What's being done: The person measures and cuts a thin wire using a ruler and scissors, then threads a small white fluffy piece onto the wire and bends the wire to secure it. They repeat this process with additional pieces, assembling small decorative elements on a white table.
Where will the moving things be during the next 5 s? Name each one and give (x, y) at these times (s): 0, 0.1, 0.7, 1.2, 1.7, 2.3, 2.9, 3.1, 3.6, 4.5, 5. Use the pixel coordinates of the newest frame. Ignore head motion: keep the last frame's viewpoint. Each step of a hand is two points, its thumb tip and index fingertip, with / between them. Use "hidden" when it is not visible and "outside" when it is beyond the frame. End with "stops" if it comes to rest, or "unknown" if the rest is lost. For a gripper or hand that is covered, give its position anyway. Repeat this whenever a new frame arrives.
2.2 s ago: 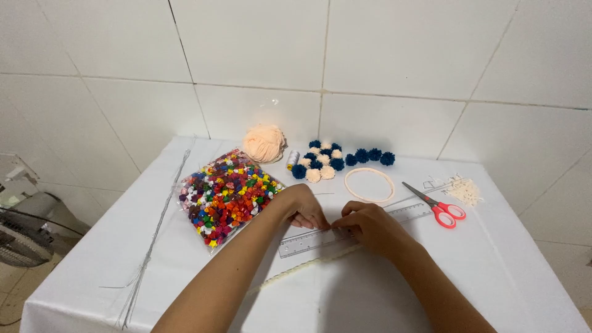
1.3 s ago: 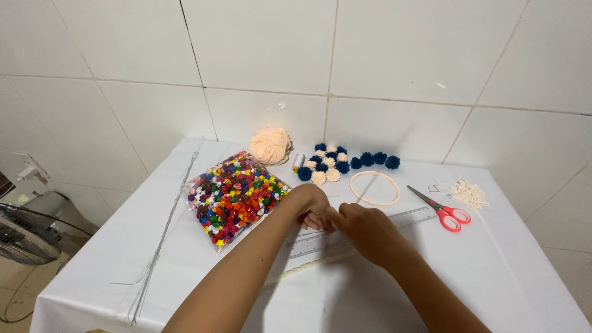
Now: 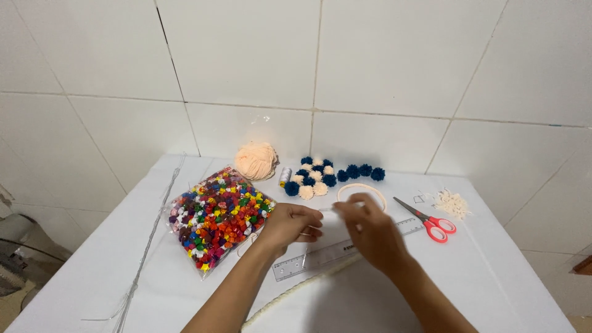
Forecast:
red-handled scissors: (426, 220) (426, 220) (424, 216) (420, 224) (333, 225) (328, 220) (327, 220) (325, 221) (324, 223) (316, 228) (307, 232)
long thin wire: (356, 200) (357, 195) (349, 188) (347, 189) (348, 187) (352, 191) (355, 192) (355, 193) (353, 193) (348, 197) (355, 195)
short thin wire piece: (313, 214) (312, 216) (303, 216) (301, 215) (301, 215) (304, 215) (305, 215) (304, 216) (304, 216) (301, 223) (293, 226)
left hand: (316, 218)/(321, 218) (313, 212)/(317, 212) (304, 205)/(310, 207) (305, 204)/(309, 207) (306, 203)/(309, 206) (314, 203)/(314, 209) (314, 204)/(315, 209) (313, 206)/(313, 211) (310, 210)/(311, 214) (303, 224)/(310, 221) (290, 229)/(296, 226)
right hand: (344, 214)/(337, 206) (373, 203)/(367, 200) (432, 234)/(438, 219) (429, 233)/(435, 220) (342, 223)/(331, 239) (328, 227)/(320, 230) (324, 228)/(320, 231) (323, 229)/(319, 236) (321, 229)/(319, 240) (314, 227)/(317, 247) (308, 231)/(309, 250)

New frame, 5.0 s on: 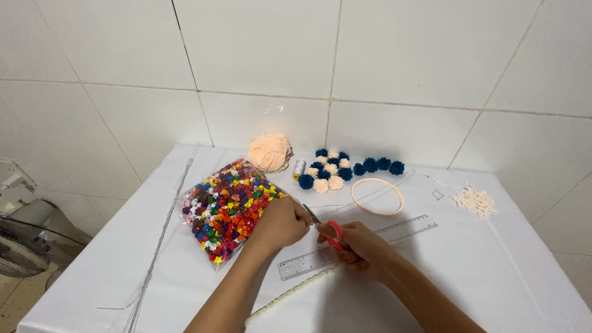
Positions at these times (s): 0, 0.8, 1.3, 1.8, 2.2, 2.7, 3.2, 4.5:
red-handled scissors: (323, 228) (357, 254) stops
short thin wire piece: (307, 220) (319, 207) (336, 207) (339, 208) (340, 207) (342, 208) (345, 213) (342, 203)
left hand: (305, 223)/(310, 220) (321, 203)/(323, 200) (336, 206)/(335, 198) (334, 199)/(333, 194) (333, 196)/(334, 191) (331, 195)/(337, 197) (332, 200)/(335, 213) (332, 196)/(334, 194)
right hand: (323, 225)/(323, 245) (374, 269)/(370, 252) (347, 220)/(339, 219) (346, 222)/(335, 223) (348, 219)/(337, 223) (352, 215)/(343, 218) (355, 217)/(348, 226) (355, 214)/(345, 219)

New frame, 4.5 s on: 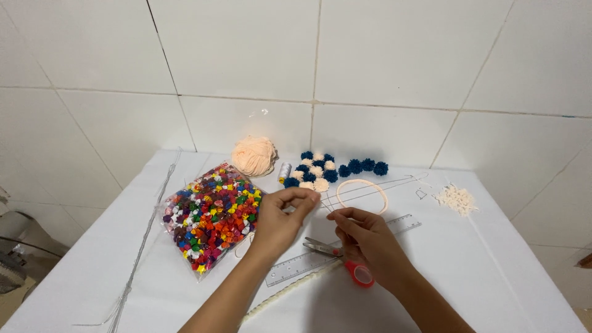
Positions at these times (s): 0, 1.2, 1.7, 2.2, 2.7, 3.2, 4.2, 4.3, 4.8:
short thin wire piece: (326, 205) (322, 200) (313, 194) (308, 188) (311, 194) (328, 207) (285, 179) (287, 179) (307, 193)
small white wire-coating strip: hidden (354, 200) (357, 197) (363, 193) (355, 198) (357, 199) (487, 192) (484, 192) (484, 202)
left hand: (316, 199)/(318, 197) (305, 188)/(311, 185) (286, 178)/(291, 180) (276, 172)/(280, 174) (288, 179)/(294, 177) (320, 201)/(326, 201) (265, 170)/(276, 168) (269, 172)/(280, 169) (296, 184)/(303, 183)
right hand: (339, 216)/(329, 222) (338, 217)/(330, 221) (340, 214)/(333, 219) (349, 205)/(338, 208) (338, 217)/(332, 221) (339, 216)/(333, 221) (461, 201)/(463, 200) (461, 205)/(471, 199) (481, 179)/(489, 175)

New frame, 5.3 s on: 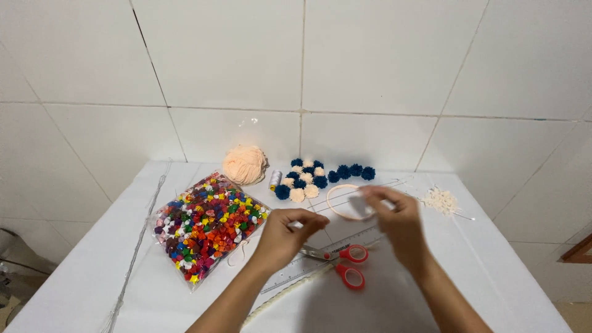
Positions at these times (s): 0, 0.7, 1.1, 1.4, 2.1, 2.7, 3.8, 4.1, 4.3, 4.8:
short thin wire piece: (327, 227) (321, 212) (322, 224) (323, 229) (320, 223) (320, 232) (321, 235) (321, 235) (321, 232) (319, 216)
left hand: (324, 221)/(329, 220) (312, 214)/(316, 204) (309, 228)/(314, 224) (309, 228)/(316, 226) (310, 225)/(314, 220) (307, 237)/(313, 232) (311, 234)/(314, 235) (307, 229)/(311, 235) (306, 228)/(310, 232) (294, 211)/(296, 212)
right hand: (368, 196)/(360, 193) (330, 226)/(327, 222) (330, 234)/(328, 231) (332, 235)/(326, 235) (331, 231)/(325, 226) (333, 237)/(325, 233) (331, 239)/(326, 238) (333, 241)/(328, 239) (333, 238)/(330, 236) (348, 222)/(345, 220)

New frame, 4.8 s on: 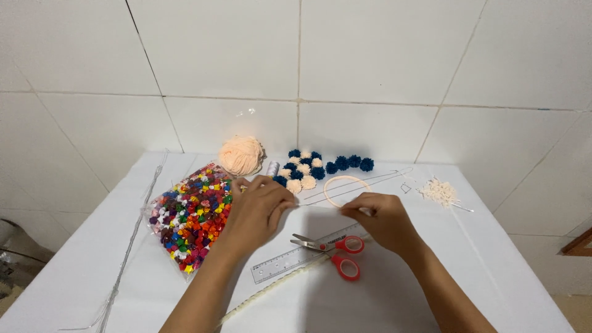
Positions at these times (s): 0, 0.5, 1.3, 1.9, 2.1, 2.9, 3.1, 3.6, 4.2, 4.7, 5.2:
short thin wire piece: (316, 207) (272, 204) (319, 208) (315, 208) (319, 214) (307, 198) (308, 198) (309, 198) (313, 201) (319, 209) (310, 198)
left hand: (290, 202)/(292, 203) (270, 206)/(270, 206) (315, 208)/(314, 200) (310, 206)/(308, 205) (315, 213)/(316, 213) (293, 188)/(292, 192) (292, 187)/(292, 192) (294, 188)/(292, 192) (303, 196)/(299, 198) (316, 210)/(316, 207) (296, 192)/(294, 196)
right hand: (346, 213)/(343, 211) (385, 180)/(384, 181) (331, 214)/(324, 219) (328, 217)/(321, 220) (325, 218)/(320, 222) (328, 212)/(322, 207) (328, 214)/(323, 207) (330, 211)/(325, 206) (331, 210)/(326, 206) (325, 216)/(320, 212) (336, 205)/(335, 193)

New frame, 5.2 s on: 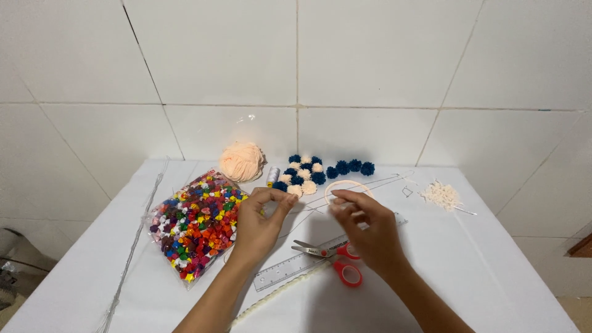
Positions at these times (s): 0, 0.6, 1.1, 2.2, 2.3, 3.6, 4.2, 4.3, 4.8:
short thin wire piece: (309, 204) (312, 202) (310, 202) (322, 213) stops
left hand: (294, 198)/(293, 202) (298, 201)/(298, 202) (295, 199)/(295, 200) (315, 218)/(317, 214) (317, 218)/(315, 215) (319, 223)/(319, 221) stops
right hand: (335, 211)/(334, 198) (342, 209)/(338, 207) (336, 211)/(332, 203) (345, 204)/(337, 203) (345, 204)/(336, 204) (335, 211)/(329, 209) (338, 209)/(333, 209) stops

